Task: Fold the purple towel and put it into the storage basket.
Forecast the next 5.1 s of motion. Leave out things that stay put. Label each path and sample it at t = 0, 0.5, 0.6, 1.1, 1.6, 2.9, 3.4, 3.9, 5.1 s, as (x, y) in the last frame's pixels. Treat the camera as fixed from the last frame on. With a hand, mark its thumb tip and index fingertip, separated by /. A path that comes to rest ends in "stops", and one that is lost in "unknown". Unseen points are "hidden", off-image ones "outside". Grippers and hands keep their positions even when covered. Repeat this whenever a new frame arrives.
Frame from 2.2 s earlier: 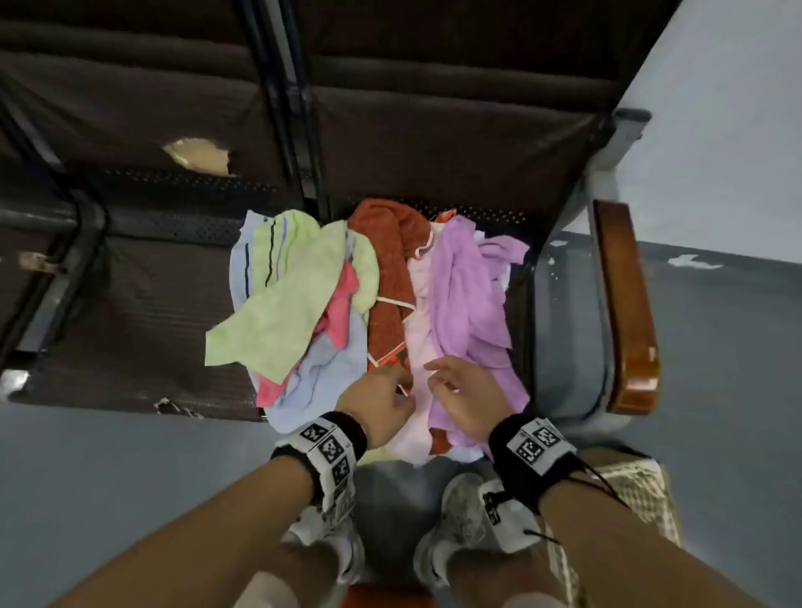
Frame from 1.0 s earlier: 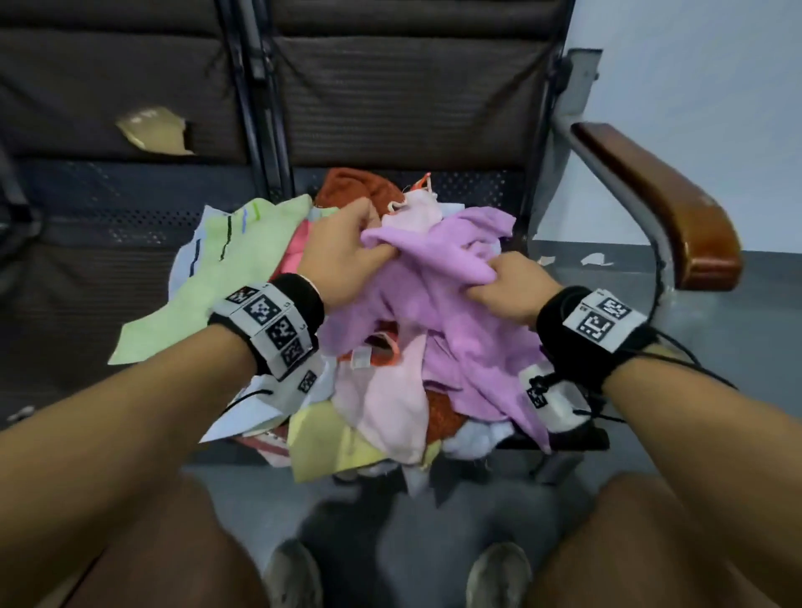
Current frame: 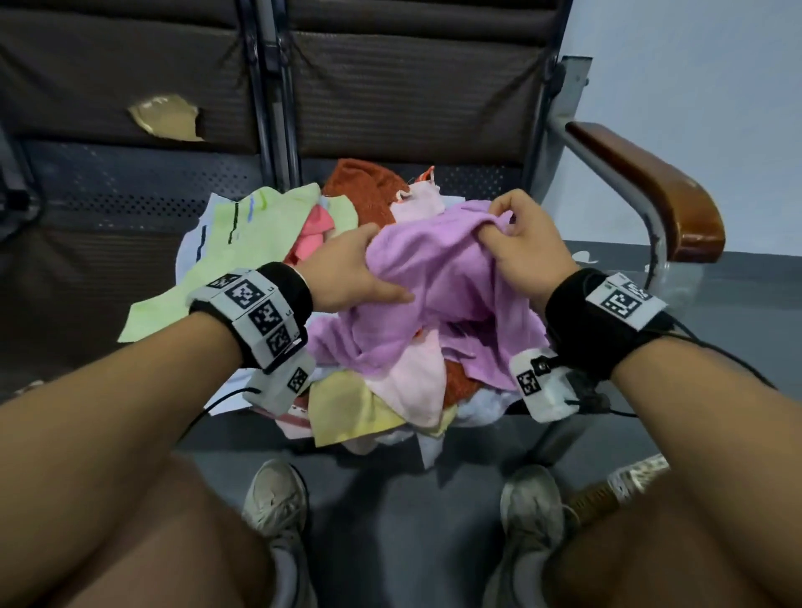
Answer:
purple towel: (426, 276) (445, 294) (438, 282) (436, 277) (445, 269) (428, 277) (471, 253) (432, 269) (462, 210)
left hand: (414, 291)/(399, 261) (405, 270)/(387, 274) (397, 220)/(383, 248) (458, 188)/(474, 208) (404, 178)/(424, 184) (340, 194)/(355, 203) (335, 210)/(360, 211) (310, 200)/(324, 192) (279, 20)/(304, 12)
right hand: (480, 222)/(486, 222) (548, 226)/(535, 225) (529, 233)/(516, 219) (443, 245)/(473, 278) (476, 183)/(463, 217) (475, 282)/(466, 284) (536, 199)/(520, 220) (509, 274)/(511, 289) (696, 81)/(674, 107)

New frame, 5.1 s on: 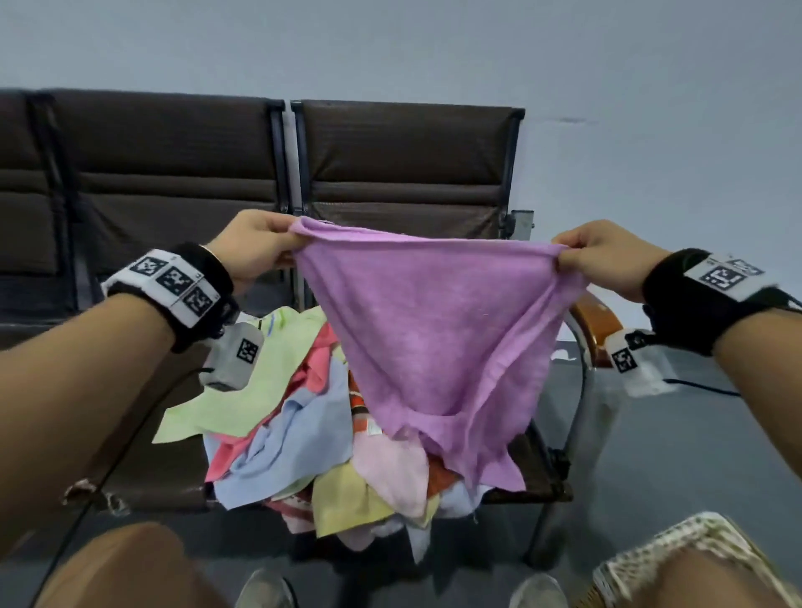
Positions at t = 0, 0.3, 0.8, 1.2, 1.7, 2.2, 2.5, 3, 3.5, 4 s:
purple towel: (432, 332) (439, 332) (436, 309) (443, 348) (457, 351) (456, 248) (439, 389) (441, 396) (432, 405) (441, 405)
left hand: (310, 237)/(324, 229) (348, 226)/(350, 236) (403, 211)/(401, 224) (411, 257)/(431, 258) (423, 266)/(407, 281) (414, 225)/(421, 219) (397, 401)/(389, 412) (404, 354)/(397, 370) (410, 425)/(414, 399) (406, 373)/(389, 385)
right hand: (560, 262)/(547, 278) (532, 218)/(556, 242) (479, 223)/(476, 238) (458, 269)/(444, 271) (479, 299)/(490, 295) (502, 231)/(496, 234) (486, 411)/(493, 416) (479, 388)/(478, 389) (451, 437)/(448, 418) (469, 400)/(479, 410)

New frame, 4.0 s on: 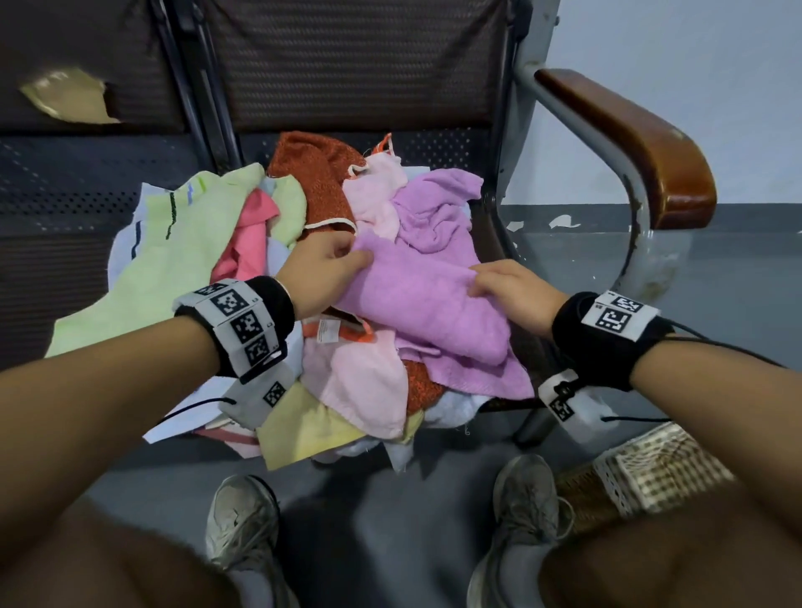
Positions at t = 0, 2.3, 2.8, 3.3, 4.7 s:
purple towel: (424, 301) (669, 488) (679, 495) (638, 473) (638, 473)
purple towel: (445, 238) (445, 238) (445, 238) (445, 238) (447, 287)
right hand: (464, 288)/(478, 301) (715, 492)/(702, 491) (686, 468)/(677, 480) (653, 357)/(637, 371) (459, 240)/(437, 231)

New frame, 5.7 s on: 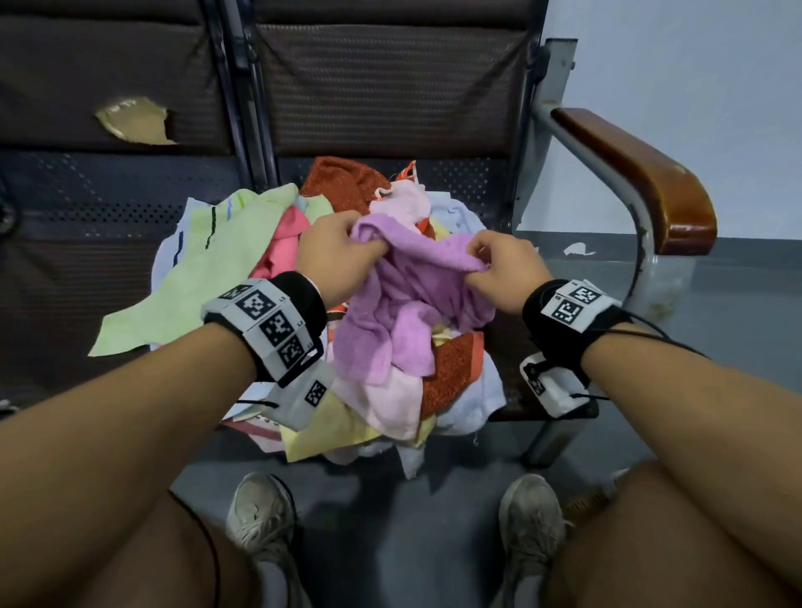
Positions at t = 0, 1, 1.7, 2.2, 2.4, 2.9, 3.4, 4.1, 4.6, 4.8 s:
purple towel: (407, 288) (403, 279) (397, 275) (386, 280) (384, 272) (406, 262) (413, 282) (426, 266) (429, 185) (435, 177)
left hand: (383, 240)/(371, 254) (390, 219)/(367, 228) (328, 197)/(331, 196) (335, 169)/(352, 180) (338, 172)/(356, 181) (295, 200)/(309, 206) (276, 228)/(303, 207) (310, 216)/(304, 221) (259, 20)/(261, 74) outside/(247, 30)
right hand: (469, 274)/(465, 260) (471, 214)/(464, 242) (477, 225)/(479, 247) (393, 290)/(405, 304) (362, 307)/(404, 326) (453, 210)/(462, 240) (467, 281)/(515, 299) (529, 242)/(525, 212) (598, 90)/(597, 120) (580, 14)/(608, 67)

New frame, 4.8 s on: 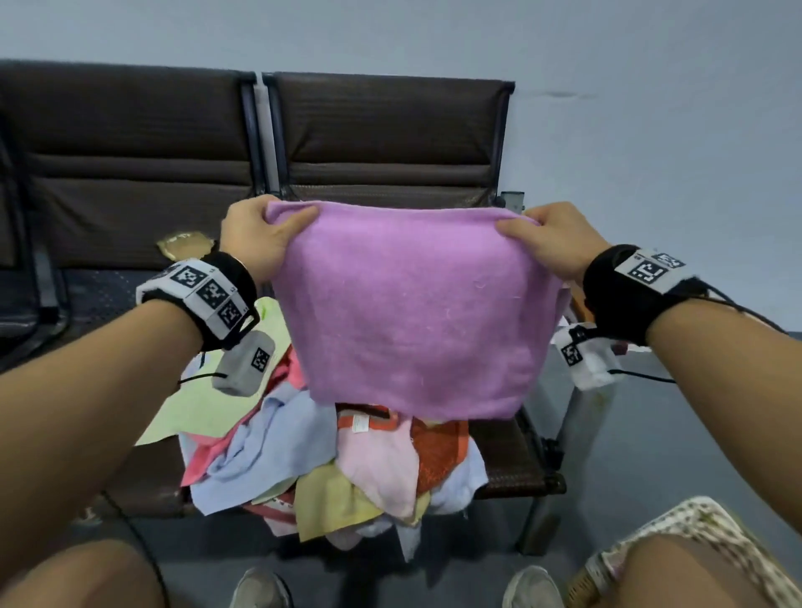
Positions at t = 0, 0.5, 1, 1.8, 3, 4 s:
purple towel: (420, 311) (421, 314) (437, 314) (425, 237) (398, 384) (405, 391)
left hand: (313, 204)/(301, 222) (405, 209)/(409, 230) (413, 264)/(438, 237) (383, 214)/(393, 203) (372, 347)/(368, 340) (366, 349)/(355, 366)
right hand: (501, 221)/(522, 247) (442, 218)/(438, 237) (440, 243)/(420, 238) (470, 222)/(462, 232) (428, 367)/(425, 358) (436, 383)/(440, 394)

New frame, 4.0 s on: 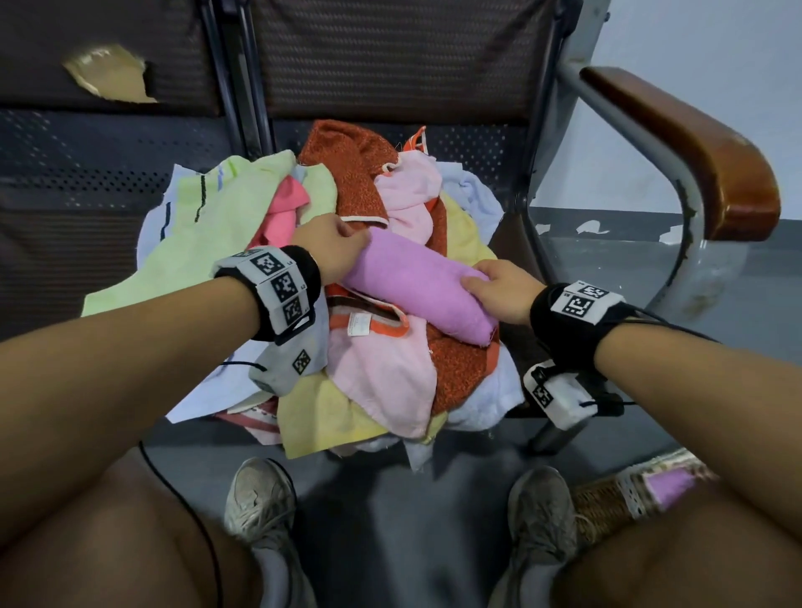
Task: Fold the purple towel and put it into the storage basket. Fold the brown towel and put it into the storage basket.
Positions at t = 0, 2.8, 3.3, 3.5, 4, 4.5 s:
purple towel: (420, 283) (714, 572) stops
left hand: (368, 225)/(353, 249) (780, 519)/(784, 530) (596, 307)/(598, 315) (422, 288)/(424, 289) (318, 287)/(312, 289) (367, 240)/(379, 250)
right hand: (463, 275)/(465, 289) (776, 527)/(766, 538) (627, 341)/(607, 352) (483, 276)/(476, 287) (367, 304)/(392, 278) (396, 274)/(403, 255)

